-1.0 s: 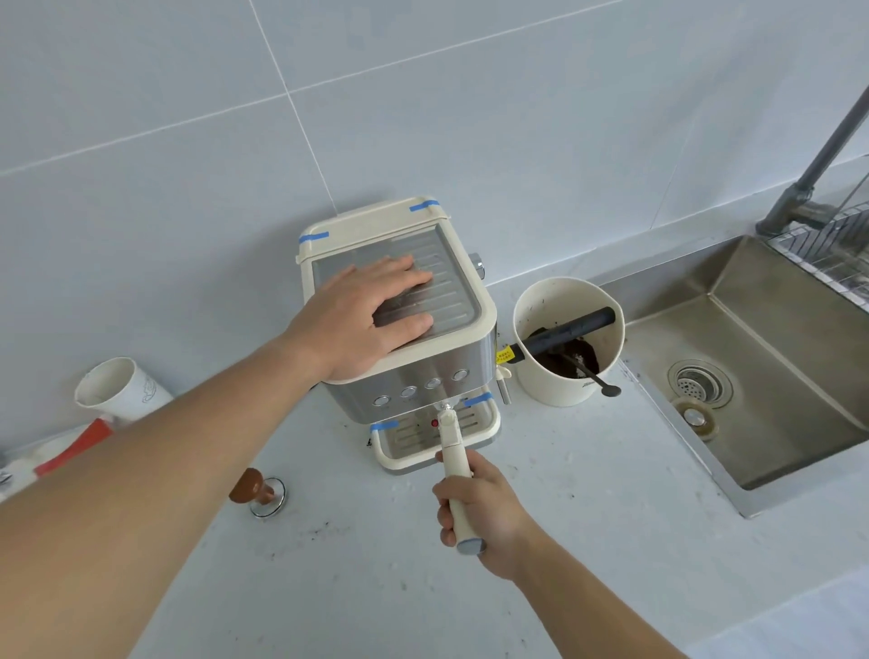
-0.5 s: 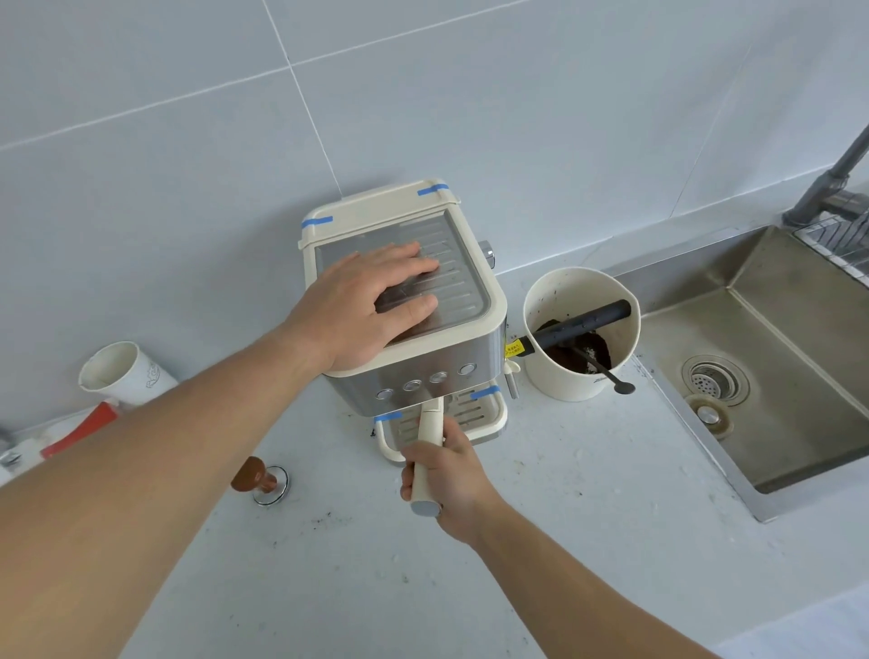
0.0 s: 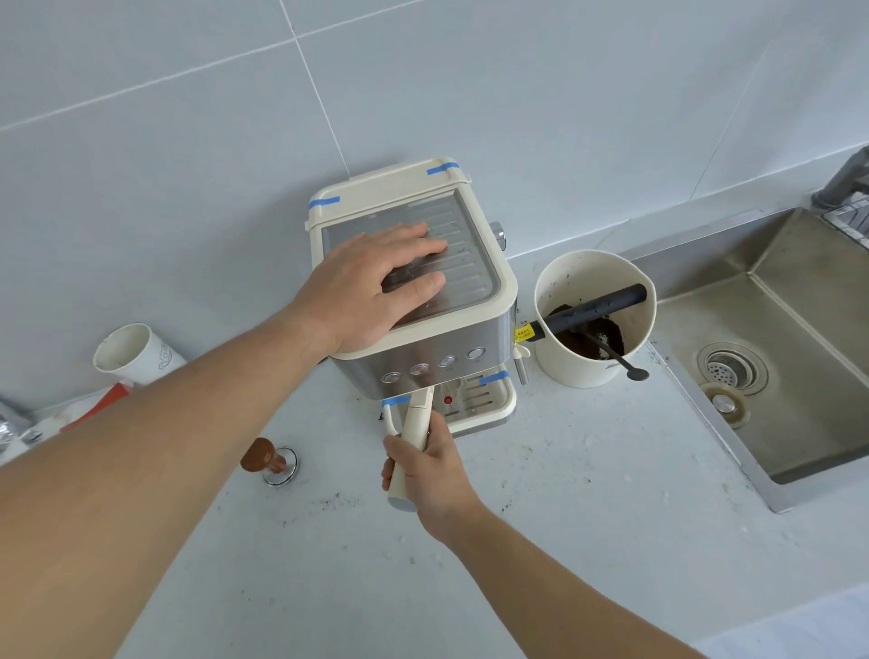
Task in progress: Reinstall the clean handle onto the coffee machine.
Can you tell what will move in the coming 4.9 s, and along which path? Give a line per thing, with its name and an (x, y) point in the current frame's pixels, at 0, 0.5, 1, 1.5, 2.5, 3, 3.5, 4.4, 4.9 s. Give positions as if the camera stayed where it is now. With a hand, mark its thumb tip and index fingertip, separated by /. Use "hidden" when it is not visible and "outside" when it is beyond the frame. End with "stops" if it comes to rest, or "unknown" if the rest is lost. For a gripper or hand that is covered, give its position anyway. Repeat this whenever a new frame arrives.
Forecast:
cream portafilter handle: (411, 446) (380, 437) (374, 432) (392, 442) (357, 425) (405, 445) (417, 443) (453, 442) (452, 443)
left hand: (436, 274)/(446, 240) (435, 275)/(445, 241) (435, 273)/(443, 239) (436, 275)/(443, 242) (438, 274)/(446, 240) (434, 279)/(441, 241) (451, 278)/(441, 236) stops
right hand: (387, 443)/(397, 422) (356, 422)/(378, 419) (347, 416)/(375, 420) (369, 439)/(385, 424) (319, 411)/(363, 405) (379, 457)/(391, 419) (398, 455)/(406, 427) (430, 463)/(427, 434) (450, 452)/(441, 435)

